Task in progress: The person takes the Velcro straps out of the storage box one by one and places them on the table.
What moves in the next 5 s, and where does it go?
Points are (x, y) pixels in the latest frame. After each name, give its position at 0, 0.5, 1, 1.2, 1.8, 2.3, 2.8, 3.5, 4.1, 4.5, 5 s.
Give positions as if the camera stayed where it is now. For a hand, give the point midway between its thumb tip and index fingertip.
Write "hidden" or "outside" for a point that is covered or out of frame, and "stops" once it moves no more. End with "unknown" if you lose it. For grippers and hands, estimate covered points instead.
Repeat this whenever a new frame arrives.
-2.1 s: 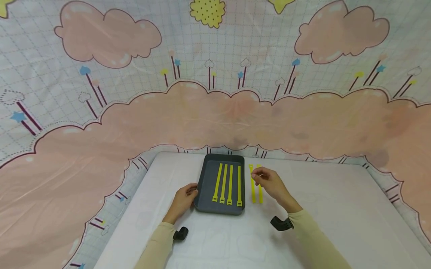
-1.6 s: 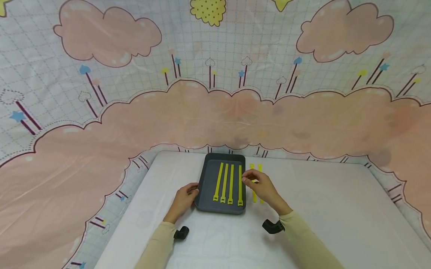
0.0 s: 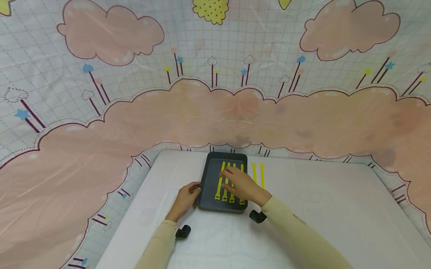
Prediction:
yellow Velcro strap: (220, 181) (220, 181) (220, 181) (220, 181) (220, 181) (220, 182) (218, 181) (216, 180) (210, 179) (214, 176) (221, 175)
right hand: (216, 182) (215, 181) (213, 179) (213, 179) (213, 178) (212, 180) (210, 182) (207, 183) (204, 178) (210, 176) (215, 175)

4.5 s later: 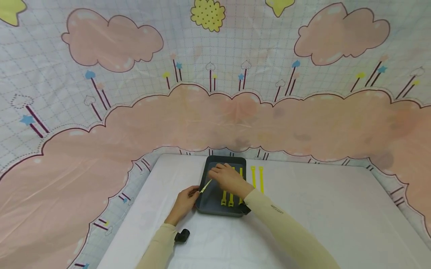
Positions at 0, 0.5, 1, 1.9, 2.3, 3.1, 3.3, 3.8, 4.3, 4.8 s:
yellow Velcro strap: (213, 179) (220, 177) (226, 176) (238, 177) (241, 178) (253, 179) (256, 179) (265, 182) (271, 185) (272, 184)
right hand: (209, 178) (214, 178) (221, 177) (230, 173) (235, 172) (247, 172) (251, 173) (261, 176) (268, 177) (269, 177)

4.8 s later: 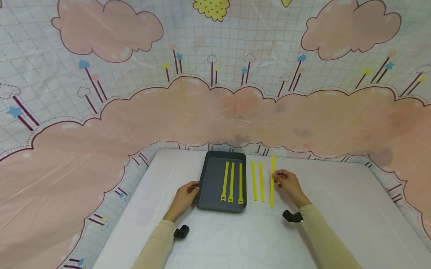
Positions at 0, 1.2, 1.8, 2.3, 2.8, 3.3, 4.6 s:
right hand: (269, 174) (267, 175) (268, 174) (268, 174) (266, 174) (261, 175) (237, 178)

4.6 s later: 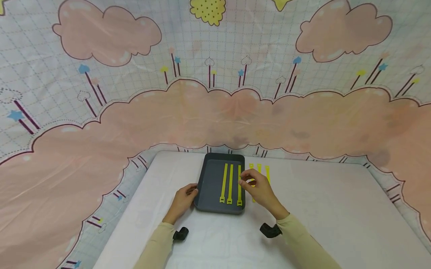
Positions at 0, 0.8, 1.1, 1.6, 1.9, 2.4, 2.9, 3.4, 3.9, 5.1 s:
right hand: (235, 179) (224, 182) (223, 184) (221, 184) (219, 184) (218, 184) (216, 181) (216, 182) (214, 184) (212, 179)

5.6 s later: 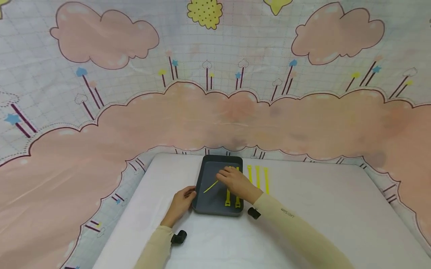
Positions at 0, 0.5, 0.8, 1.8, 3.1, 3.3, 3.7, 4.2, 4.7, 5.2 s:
yellow Velcro strap: (221, 179) (229, 178) (232, 178) (241, 175) (256, 178) (259, 179) (266, 181) (276, 182) stops
right hand: (218, 180) (221, 179) (225, 179) (233, 174) (252, 171) (256, 172) (262, 174) (272, 174) stops

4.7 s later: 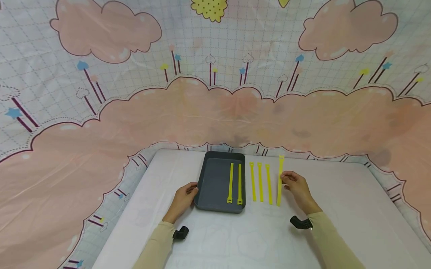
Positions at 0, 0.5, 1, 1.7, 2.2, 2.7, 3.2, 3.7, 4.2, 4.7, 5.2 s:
right hand: (276, 175) (276, 175) (275, 178) (275, 177) (279, 177) (279, 178) (277, 177) (270, 177) (258, 181) (245, 185) (238, 185)

